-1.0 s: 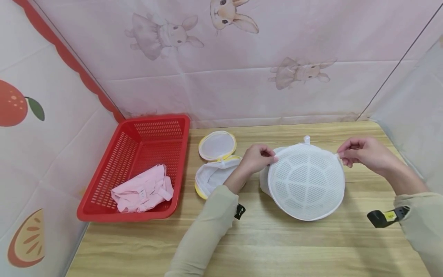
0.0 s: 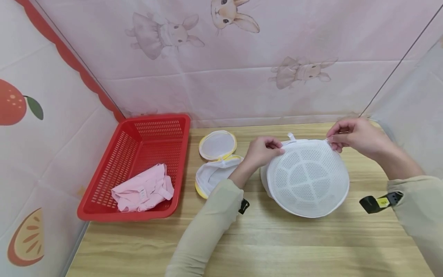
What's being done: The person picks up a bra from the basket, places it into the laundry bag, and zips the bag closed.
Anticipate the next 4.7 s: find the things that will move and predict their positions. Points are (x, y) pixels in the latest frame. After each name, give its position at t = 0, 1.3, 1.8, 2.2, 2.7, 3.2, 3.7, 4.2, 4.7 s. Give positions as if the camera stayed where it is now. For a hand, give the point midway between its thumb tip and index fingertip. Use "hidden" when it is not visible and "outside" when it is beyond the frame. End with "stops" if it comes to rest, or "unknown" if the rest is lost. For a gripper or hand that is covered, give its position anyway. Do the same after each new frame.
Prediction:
left hand: (279, 150) (275, 144) (277, 144) (277, 150) (273, 150) (269, 148) (272, 138) (275, 143) (274, 151)
right hand: (324, 139) (336, 140) (331, 137) (330, 139) (333, 143) (337, 148) (337, 146) (335, 145) (329, 140)

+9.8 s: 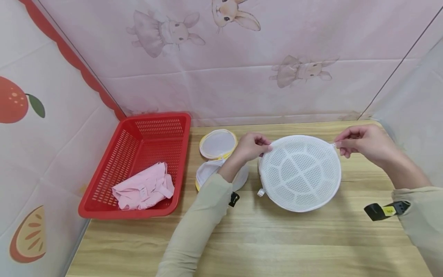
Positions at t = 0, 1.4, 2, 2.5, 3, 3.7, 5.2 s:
left hand: (268, 147) (277, 145) (269, 146) (270, 145) (274, 142) (278, 144) (271, 146)
right hand: (332, 143) (328, 138) (335, 144) (335, 143) (333, 138) (325, 133) (334, 144)

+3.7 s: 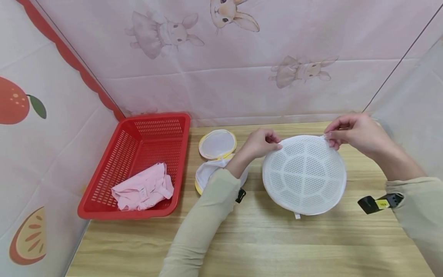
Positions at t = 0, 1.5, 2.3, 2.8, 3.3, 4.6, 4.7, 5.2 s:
right hand: (323, 135) (332, 145) (326, 135) (329, 136) (338, 145) (327, 137) (327, 138) (330, 140)

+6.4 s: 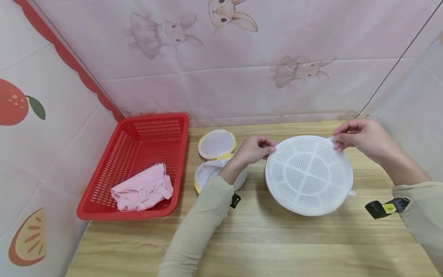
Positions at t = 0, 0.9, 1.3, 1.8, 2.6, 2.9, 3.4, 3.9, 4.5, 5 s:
left hand: (272, 149) (276, 148) (274, 148) (269, 150) (280, 148) (281, 148) (279, 148) (272, 148) (276, 149) (277, 149)
right hand: (330, 136) (323, 133) (332, 137) (336, 142) (326, 130) (323, 130) (324, 132) (334, 138) (331, 132) (332, 133)

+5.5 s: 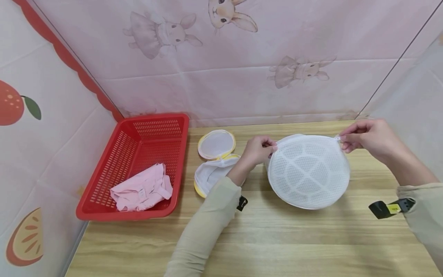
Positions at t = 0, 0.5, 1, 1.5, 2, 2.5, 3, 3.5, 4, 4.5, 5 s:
white round mesh laundry bag: (308, 172) (308, 171) (311, 164) (313, 162) stops
left hand: (273, 149) (273, 148) (270, 160) (273, 161) (275, 159) (273, 159) (258, 155) (245, 154) (237, 156) (229, 157) (225, 160)
right hand: (337, 138) (337, 139) (340, 139) (341, 148) (346, 151) (347, 150) (346, 141) (323, 143) (299, 151) (276, 157) (259, 164)

